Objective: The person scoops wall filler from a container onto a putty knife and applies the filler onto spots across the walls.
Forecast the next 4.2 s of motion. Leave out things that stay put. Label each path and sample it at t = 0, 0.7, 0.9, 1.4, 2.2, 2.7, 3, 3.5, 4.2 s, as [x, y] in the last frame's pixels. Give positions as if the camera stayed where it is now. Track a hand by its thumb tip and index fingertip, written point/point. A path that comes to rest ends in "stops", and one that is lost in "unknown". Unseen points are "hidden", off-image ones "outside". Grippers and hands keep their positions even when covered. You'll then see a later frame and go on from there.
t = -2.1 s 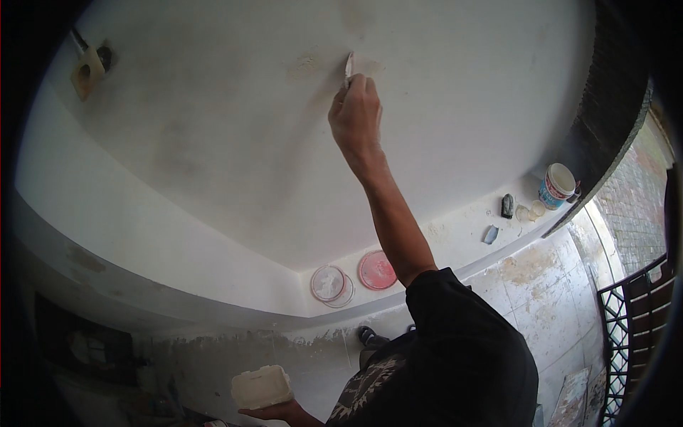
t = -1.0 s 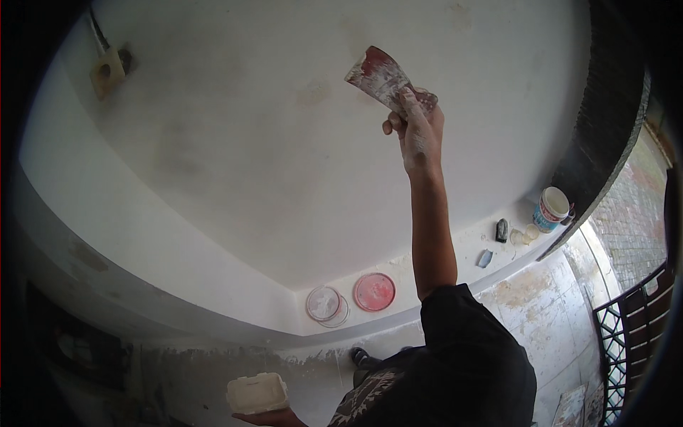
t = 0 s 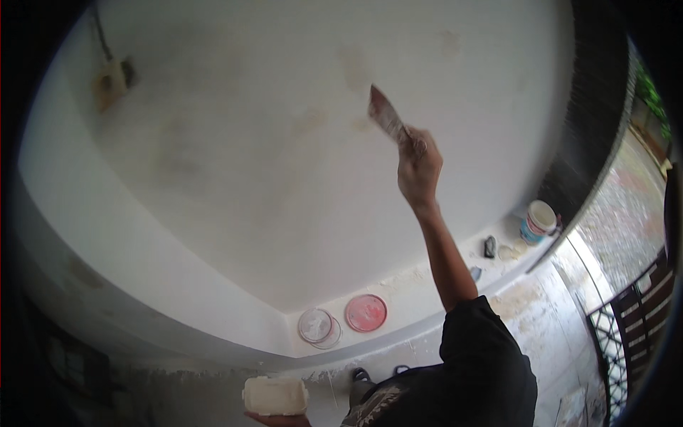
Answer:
red metal putty knife: [391, 120] [554, 356] [564, 386] [619, 385] [633, 280] [596, 205] [583, 167] [543, 113] [525, 109]
white rectangular filler container: [275, 396] [395, 282] [472, 285] [583, 330] [587, 279] [540, 307] [540, 286] [541, 303] [495, 317]
left hand: [245, 409]/[249, 382] [367, 267]/[394, 259] [447, 265]/[471, 259] [585, 302]/[592, 309] [575, 263]/[581, 260] [536, 321]/[527, 296] [538, 308]/[526, 286] [546, 328]/[529, 309] [500, 341]/[477, 324]
right hand: [403, 137]/[403, 129] [550, 372]/[548, 370] [557, 399]/[556, 396] [610, 396]/[610, 388] [640, 289]/[630, 287] [605, 213]/[594, 213] [586, 183]/[586, 164] [544, 127]/[546, 112] [526, 121]/[529, 107]

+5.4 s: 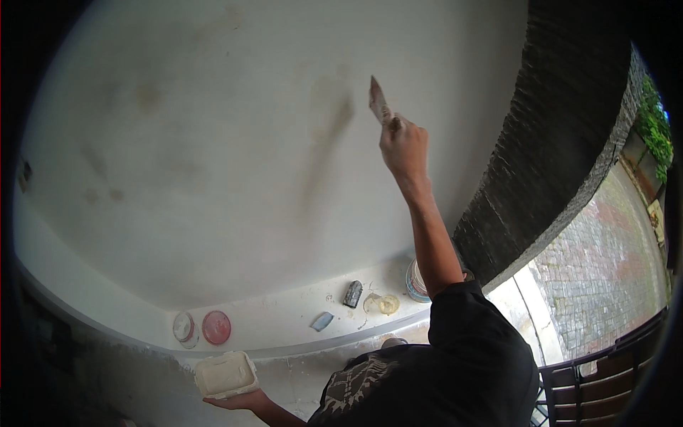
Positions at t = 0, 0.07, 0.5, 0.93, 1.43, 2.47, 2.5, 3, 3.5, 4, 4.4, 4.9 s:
red metal putty knife: [382, 107] [383, 98] [341, 116] [336, 157] [340, 167] [346, 170] [345, 172] [352, 133] [321, 152] [318, 194] [317, 159] [328, 171]
white rectangular filler container: [225, 376] [225, 377] [229, 389] stops
left hand: [204, 398]/[200, 371] [205, 401]/[201, 374] [212, 415]/[205, 389] stops
right hand: [383, 113]/[385, 127] [386, 109]/[387, 119] [341, 144]/[356, 110] [336, 186]/[338, 155] [346, 187]/[341, 163] [353, 187]/[347, 170] [353, 189]/[347, 171] [352, 151]/[358, 143] [329, 176]/[327, 154] [323, 211]/[323, 183] [322, 184]/[325, 155] [328, 200]/[333, 168]

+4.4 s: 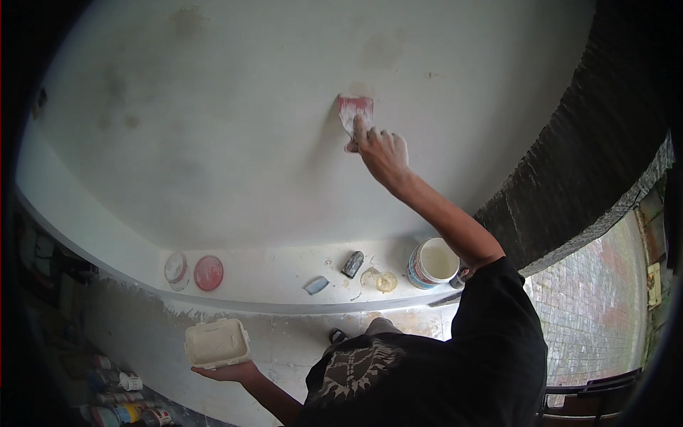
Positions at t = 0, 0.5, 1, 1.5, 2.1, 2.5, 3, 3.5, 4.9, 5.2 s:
red metal putty knife: [355, 117] [362, 133] [360, 111] [367, 128] [360, 123] [364, 126] [365, 106] [354, 133] [378, 106] [396, 104]
right hand: [355, 144]/[364, 115] [355, 162]/[368, 131] [366, 137]/[371, 112] [360, 156]/[374, 125] [373, 148]/[371, 121] [370, 151]/[375, 124] [378, 135]/[379, 108] [360, 158]/[369, 130] [385, 118]/[386, 125] [403, 114]/[407, 120]

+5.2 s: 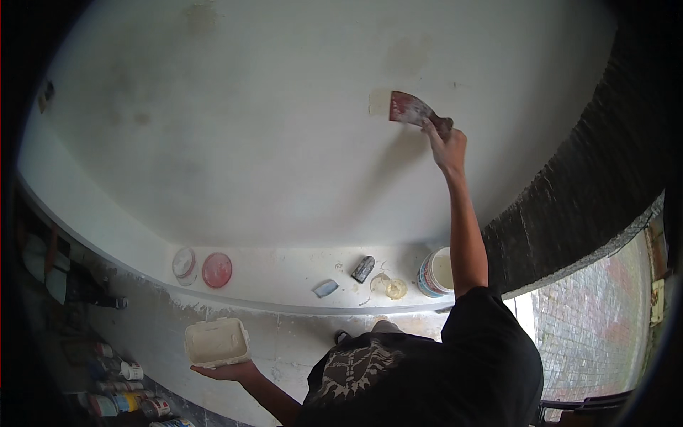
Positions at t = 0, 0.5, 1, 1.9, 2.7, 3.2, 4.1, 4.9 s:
red metal putty knife: [417, 112] [407, 106] [391, 111] [388, 127] [385, 121] [435, 124] [375, 111] [364, 136]
right hand: [424, 123]/[427, 129] [417, 136]/[413, 110] [399, 144]/[394, 118] [403, 148]/[395, 126] [394, 149]/[389, 125] [433, 142]/[436, 136] [381, 132]/[381, 123] [377, 154]/[374, 137]

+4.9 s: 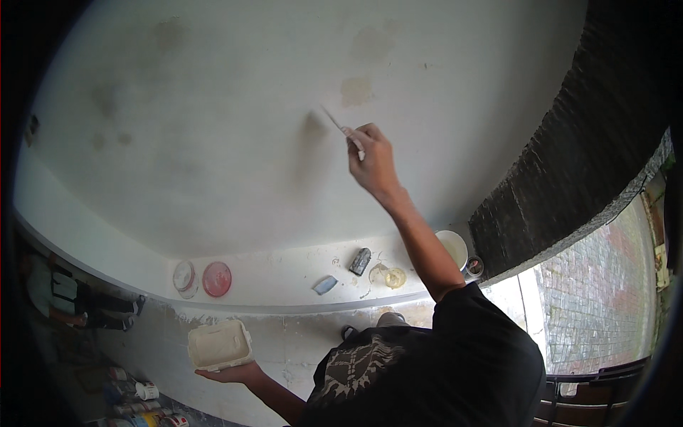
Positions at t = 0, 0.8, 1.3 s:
red metal putty knife: [341, 127] [347, 134] [364, 111]
right hand: [356, 144]/[351, 126] [363, 151]/[353, 128] [382, 141]/[371, 117]

